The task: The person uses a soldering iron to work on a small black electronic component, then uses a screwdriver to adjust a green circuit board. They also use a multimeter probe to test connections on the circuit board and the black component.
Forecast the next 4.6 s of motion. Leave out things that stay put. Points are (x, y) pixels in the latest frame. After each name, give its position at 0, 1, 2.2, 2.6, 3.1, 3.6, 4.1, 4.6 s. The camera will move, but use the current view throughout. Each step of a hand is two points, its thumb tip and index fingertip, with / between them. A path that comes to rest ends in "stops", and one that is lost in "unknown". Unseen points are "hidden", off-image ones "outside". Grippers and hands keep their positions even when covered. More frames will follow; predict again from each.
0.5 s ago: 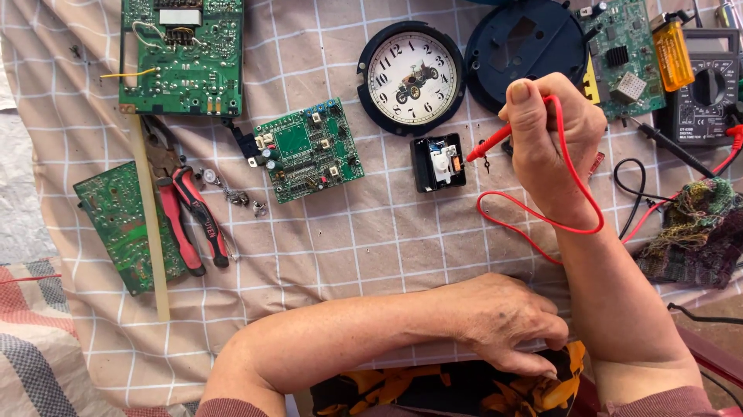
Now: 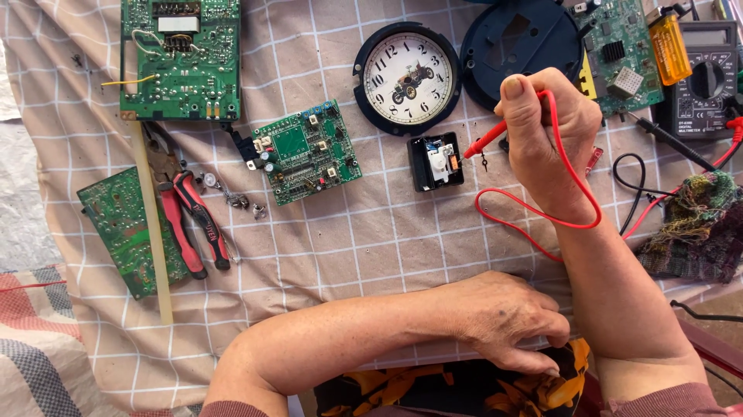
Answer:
red multimeter probe with lead: (496, 132) (494, 130) (471, 129) (453, 138) (401, 180) (398, 184) stops
right hand: (514, 81)/(508, 108) (512, 81)/(506, 106) (488, 100)/(483, 113) (484, 139)/(475, 127) (410, 200)/(406, 174) (408, 206)/(402, 178) (415, 203)/(412, 181) (416, 205)/(412, 184)

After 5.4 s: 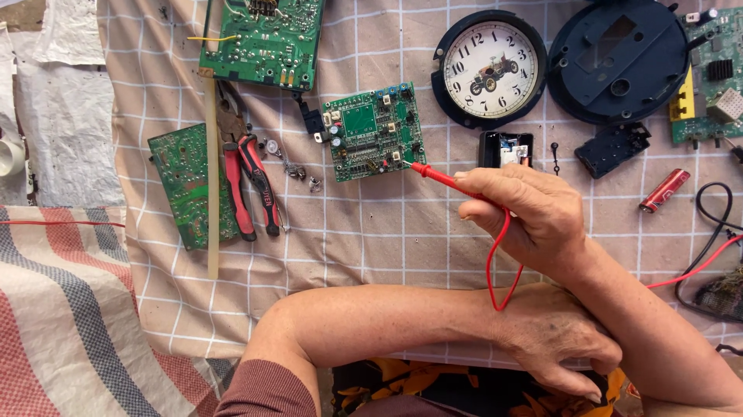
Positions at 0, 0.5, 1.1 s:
red multimeter probe with lead: (454, 183) (518, 162) (680, 223)
left hand: (598, 398)/(590, 371) (596, 402)/(596, 371) (610, 410)/(607, 383)
right hand: (465, 212)/(464, 181) (517, 200)/(529, 169) (735, 271)/(718, 228)

